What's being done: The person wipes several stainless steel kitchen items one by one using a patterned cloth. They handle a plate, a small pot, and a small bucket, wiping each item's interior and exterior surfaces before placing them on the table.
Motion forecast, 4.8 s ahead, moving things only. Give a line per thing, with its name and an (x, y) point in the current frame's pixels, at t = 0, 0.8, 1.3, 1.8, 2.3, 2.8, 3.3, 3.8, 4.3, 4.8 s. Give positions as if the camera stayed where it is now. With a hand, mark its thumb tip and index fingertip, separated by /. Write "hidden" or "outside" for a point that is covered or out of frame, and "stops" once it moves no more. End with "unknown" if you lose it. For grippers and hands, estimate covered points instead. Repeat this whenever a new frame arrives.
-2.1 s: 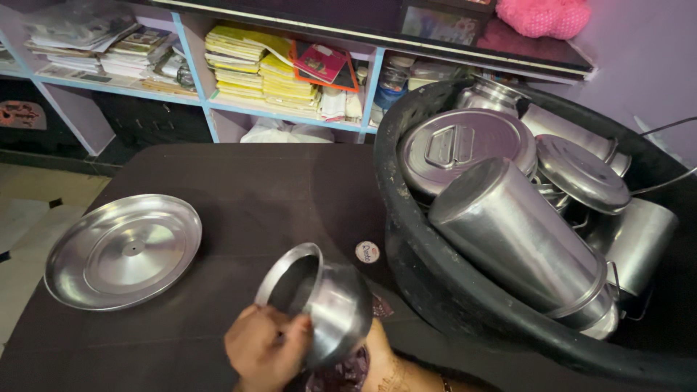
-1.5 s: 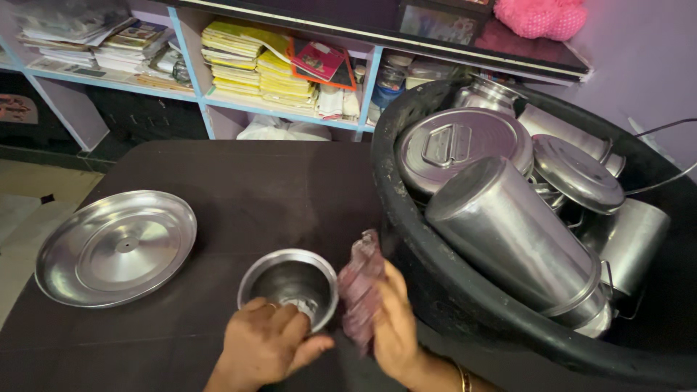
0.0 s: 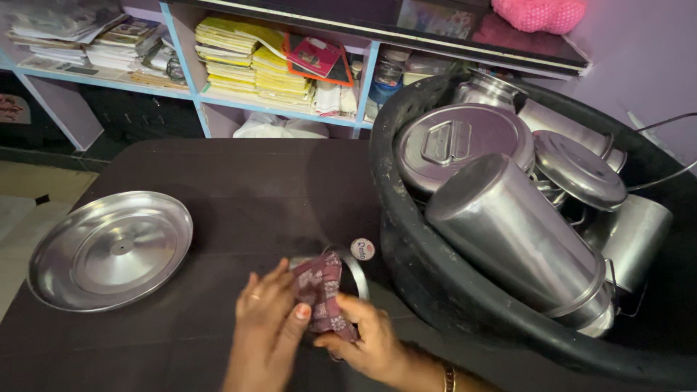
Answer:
small round steel pot: (321, 292) (322, 302) (314, 302) (322, 314) (317, 310) (323, 322) (326, 322) (332, 304) (326, 317) (329, 305)
maroon patterned cloth: (322, 294) (323, 327) (317, 337) (319, 358) (314, 357) (365, 308) (342, 318) (335, 344) (334, 350) (335, 371)
left hand: (304, 309)/(305, 279) (289, 267)/(301, 263) (283, 274)/(282, 253) (301, 297)/(310, 277) (302, 288)/(306, 269) (316, 300)/(319, 274) (320, 301)/(325, 276) (315, 292)/(324, 271) (330, 294)/(333, 270) (344, 312)/(342, 281)
right hand: (320, 343)/(327, 301) (313, 363)/(322, 336) (313, 368)/(334, 340) (307, 368)/(319, 348) outside/(323, 348) (382, 297)/(390, 277) (343, 310)/(342, 289) (355, 331)/(350, 314) (336, 320)/(328, 298) (330, 339)/(329, 340)

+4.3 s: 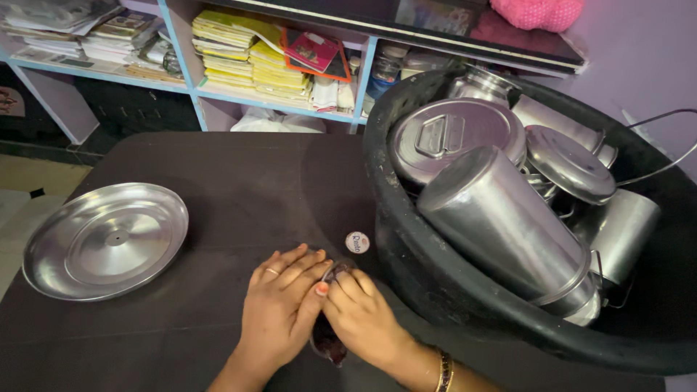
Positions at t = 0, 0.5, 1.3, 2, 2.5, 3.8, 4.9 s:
small round steel pot: (320, 307) (323, 295) (322, 293) (328, 291) (325, 290) (320, 299) (315, 292)
maroon patterned cloth: (329, 340) (330, 361) (328, 353) (326, 346) (317, 348) (337, 302) (329, 308)
left hand: (324, 284)/(328, 261) (337, 301)/(336, 271) (337, 300)/(333, 271) (334, 300)/(332, 268) (331, 307)/(333, 272) (313, 306)/(328, 274) (302, 295)/(318, 266)
right hand: (331, 311)/(323, 289) (325, 330)/(324, 331) (319, 333)/(311, 311) (324, 340)/(313, 336) (318, 351)/(314, 330) (317, 334)/(303, 307) (342, 307)/(324, 287)

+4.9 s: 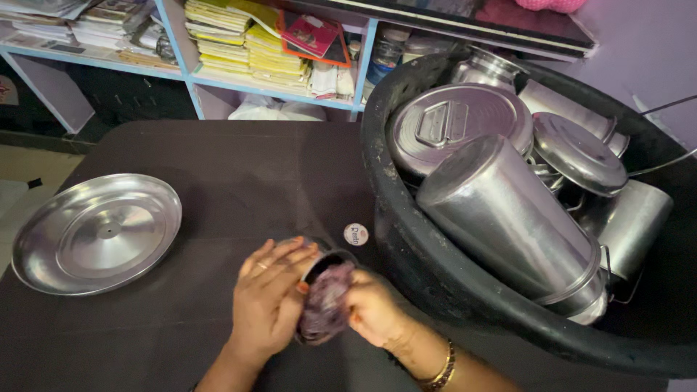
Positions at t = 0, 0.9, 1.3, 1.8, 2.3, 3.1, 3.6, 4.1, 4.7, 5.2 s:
small round steel pot: (310, 285) (311, 289) (312, 289) (330, 279) (322, 301) (325, 299) (319, 291) (278, 255) (300, 276) (288, 283)
maroon patterned cloth: (326, 299) (301, 336) (307, 343) hidden hidden hidden (332, 327) (348, 280) (298, 298) (320, 294)
left hand: (296, 288)/(313, 258) (289, 289)/(306, 262) (304, 298)/(321, 269) (335, 302)/(322, 253) (326, 306)/(327, 264) (341, 317)/(339, 273) (314, 290)/(310, 256) (301, 287)/(282, 263) (256, 279)/(280, 279) (301, 302)/(289, 320)
right hand: (339, 299)/(320, 278) (310, 345)/(283, 325) (315, 353)/(304, 334) (309, 317)/(303, 304) outside/(293, 330) (301, 323)/(292, 306) (333, 304)/(309, 299) (368, 254)/(353, 246) (290, 339)/(277, 316) (321, 302)/(316, 264)

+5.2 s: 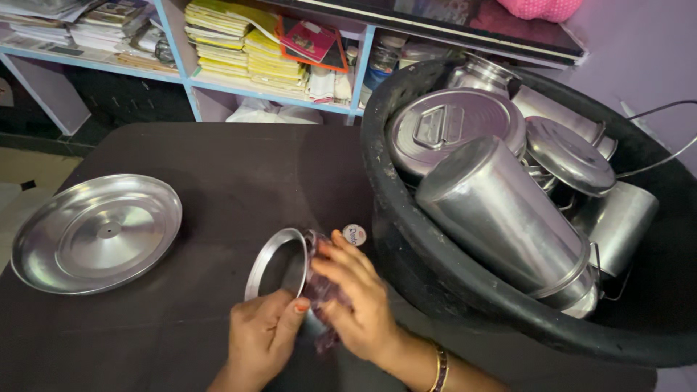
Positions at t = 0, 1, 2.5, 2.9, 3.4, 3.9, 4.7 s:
small round steel pot: (292, 281) (318, 289) (334, 301) (339, 300) (316, 285) (306, 286) (312, 284)
maroon patterned cloth: (323, 292) (375, 291) (388, 290) (391, 284) (375, 277) (301, 310) (371, 277)
left hand: (305, 300)/(293, 318) (266, 289)/(274, 315) (292, 317)/(302, 298) (303, 308)/(308, 311) (345, 326)/(327, 320) (250, 297)/(292, 284) (266, 299)/(280, 288)
right hand: (324, 300)/(320, 263) (355, 270)/(331, 267) (374, 278)/(352, 284) (360, 274)/(336, 278) (374, 259)/(351, 258) (302, 351)/(287, 325) (345, 257)/(325, 262)

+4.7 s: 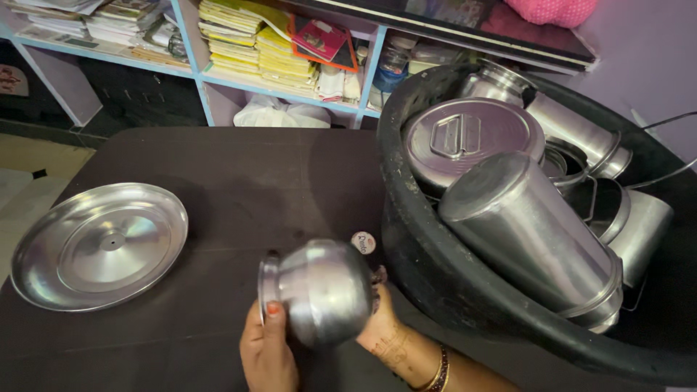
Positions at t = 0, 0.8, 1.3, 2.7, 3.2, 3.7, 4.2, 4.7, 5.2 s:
small round steel pot: (318, 292) (321, 290) (316, 280) (296, 290) (296, 285) (305, 296) (282, 279) (311, 282) (325, 338)
maroon patterned cloth: (378, 285) (368, 284) (350, 338) (318, 349) (354, 286) (353, 269) (340, 349) (334, 348) (375, 314)
left hand: (271, 307)/(285, 295) (282, 308)/(257, 258) (302, 306)/(273, 247) (239, 272)/(270, 263) (234, 259)/(280, 260) (246, 270)/(280, 268) (219, 287)/(250, 263) (239, 277)/(281, 286) (312, 328)/(308, 295)
right hand: (352, 264)/(331, 269) (368, 248)/(353, 261) (327, 327)/(323, 295) (326, 350)/(314, 335) (369, 303)/(362, 268) (364, 290)/(347, 256) (338, 355)/(331, 327) (317, 343)/(322, 310) (360, 318)/(356, 303)

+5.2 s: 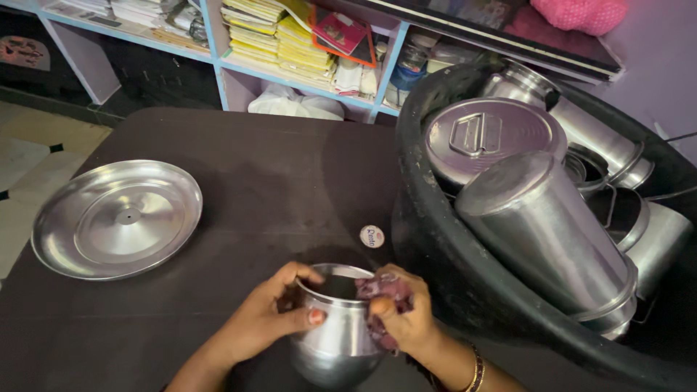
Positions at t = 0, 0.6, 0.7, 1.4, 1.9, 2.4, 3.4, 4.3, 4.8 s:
small round steel pot: (335, 324) (326, 265) (323, 263) (344, 274) (303, 239) (117, 188) (153, 176) hidden hidden
maroon patterned cloth: (384, 305) (348, 303) (358, 296) (390, 313) (369, 277) (345, 286) (378, 351) outside outside
tall steel bucket with wire handle: (547, 237) (547, 237) (547, 237) (547, 237) (547, 237) (547, 237) (547, 237) (568, 236) (636, 196)
left hand: (321, 314)/(318, 282) (307, 286)/(295, 288) (311, 289)/(295, 291) (310, 289)/(298, 283) (310, 280)/(278, 265) (149, 225)/(134, 214) (263, 262)/(258, 246) (599, 237)/(556, 140) (674, 268)/(595, 117)
right hand: (371, 308)/(365, 293) (333, 325)/(335, 292) (338, 315)/(350, 277) (371, 254)/(343, 252) (365, 248)/(348, 247) (345, 260)/(333, 263) (385, 360)/(400, 338) (688, 318)/(656, 278) outside

